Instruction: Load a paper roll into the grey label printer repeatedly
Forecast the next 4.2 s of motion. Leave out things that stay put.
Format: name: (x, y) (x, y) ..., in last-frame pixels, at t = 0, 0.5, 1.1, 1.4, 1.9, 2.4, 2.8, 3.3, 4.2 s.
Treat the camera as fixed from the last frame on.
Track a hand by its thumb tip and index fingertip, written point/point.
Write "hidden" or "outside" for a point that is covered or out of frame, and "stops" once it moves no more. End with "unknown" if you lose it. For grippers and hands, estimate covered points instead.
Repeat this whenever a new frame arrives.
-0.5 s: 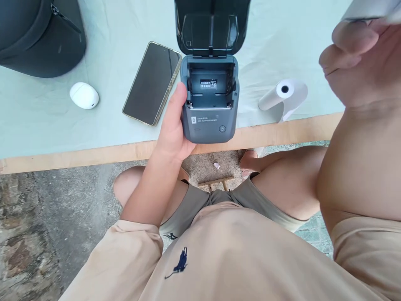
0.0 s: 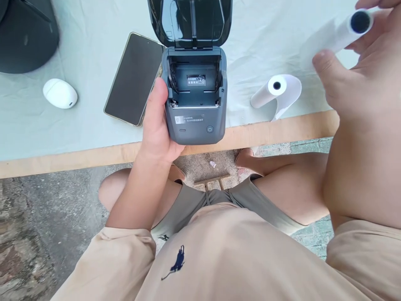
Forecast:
grey label printer: (195, 85) (196, 85) (195, 86) (199, 87) (197, 100) (190, 76) (191, 73) (200, 72) (200, 92)
white paper roll with narrow core: (269, 91) (269, 90) (277, 64) (253, 70) (196, 82) (183, 98) (191, 98) (202, 104) (200, 139)
left hand: (155, 65)/(200, 62) (160, 68)/(203, 65) (157, 69)/(205, 65) (166, 63)/(210, 71) (160, 76)/(201, 82) (181, 95)/(189, 83) (190, 103)/(189, 80) (201, 115)/(189, 80) (180, 94)/(197, 71)

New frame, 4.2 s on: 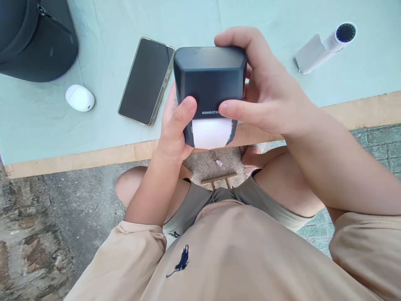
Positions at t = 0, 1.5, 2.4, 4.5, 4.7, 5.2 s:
grey label printer: (210, 88) (223, 72) (204, 84) (212, 94) (217, 96) (209, 78)
white label roll with wide black core: (332, 43) hidden hidden (237, 79) (226, 81) (210, 95)
white paper roll with narrow core: (212, 132) (219, 97) (276, 40) hidden (258, 85) (258, 85)
left hand: (192, 90)/(206, 67) (193, 84)/(212, 80) (165, 69)/(208, 76) (199, 79)/(212, 75) (203, 85)/(210, 80) (205, 99)/(202, 81)

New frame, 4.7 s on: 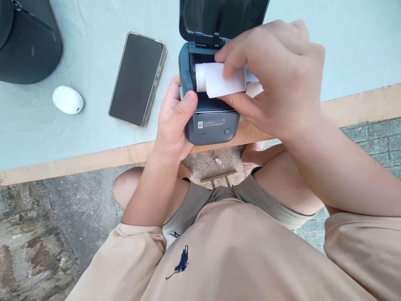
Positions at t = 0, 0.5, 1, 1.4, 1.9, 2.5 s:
grey label printer: (210, 94) (200, 75) (207, 75) (204, 85) (204, 88) (208, 87)
white label roll with wide black core: (219, 78) (204, 92) (212, 94) (212, 120) (207, 130) (206, 133)
left hand: (193, 83)/(202, 76) (196, 98)/(193, 78) (207, 111)/(194, 73) (208, 110)/(193, 70) (182, 91)/(199, 76) (159, 62)/(211, 74)
right hand: (226, 75)/(223, 75) (211, 124)/(215, 111) (243, 67)/outside (237, 89)/(222, 70) (221, 105)/(209, 79) (232, 93)/(218, 61)

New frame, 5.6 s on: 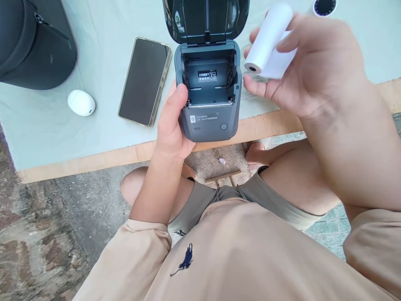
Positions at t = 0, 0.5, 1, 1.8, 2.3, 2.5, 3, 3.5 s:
grey label printer: (207, 82) (209, 90) (213, 77) (210, 74) (214, 74) (217, 75) (213, 85) (212, 89)
white paper roll with narrow core: (268, 40) (244, 64) (216, 91) (212, 97) (216, 98) (218, 101) (217, 120) (214, 133)
left hand: (183, 78)/(207, 62) (188, 85)/(203, 74) (195, 89)/(205, 76) (204, 106)/(193, 66) (212, 117)/(193, 67) (215, 126)/(195, 66) (215, 121)/(190, 63) (182, 88)/(184, 61)

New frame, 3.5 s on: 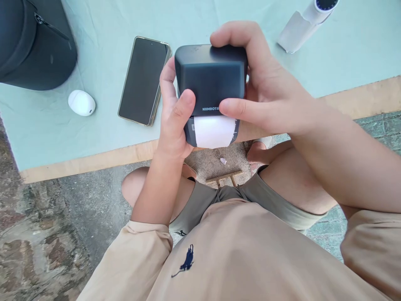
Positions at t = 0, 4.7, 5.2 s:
grey label printer: (211, 86) (210, 88) (214, 95)
white label roll with wide black core: (312, 17) hidden (218, 80)
white paper roll with narrow core: (214, 131) (287, 80) (287, 80)
left hand: (181, 85)/(183, 58) (180, 78)/(191, 58) (191, 84)/(194, 58)

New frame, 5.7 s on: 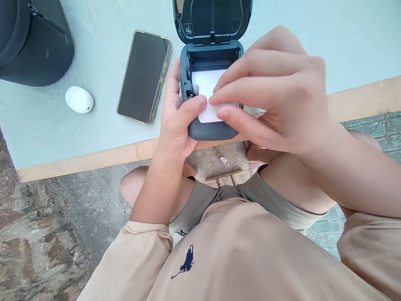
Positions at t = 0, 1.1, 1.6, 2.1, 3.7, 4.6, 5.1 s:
grey label printer: (211, 71) (213, 80) (216, 86) (218, 85) (216, 78) (214, 84) (211, 81)
white label roll with wide black core: (211, 88) (218, 113) (215, 130) (216, 127) (218, 90) hidden hidden
left hand: (205, 92)/(196, 57) (210, 107)/(193, 58) (185, 79)/(215, 59) (173, 69)/(212, 76) (162, 66)/(217, 75) (175, 70)/(216, 76) (158, 57)/(215, 66)
right hand: (217, 108)/(214, 106) (245, 88)/(233, 75) (237, 103)/(221, 67) (253, 86)/(226, 57) (265, 19)/(234, 48) unknown

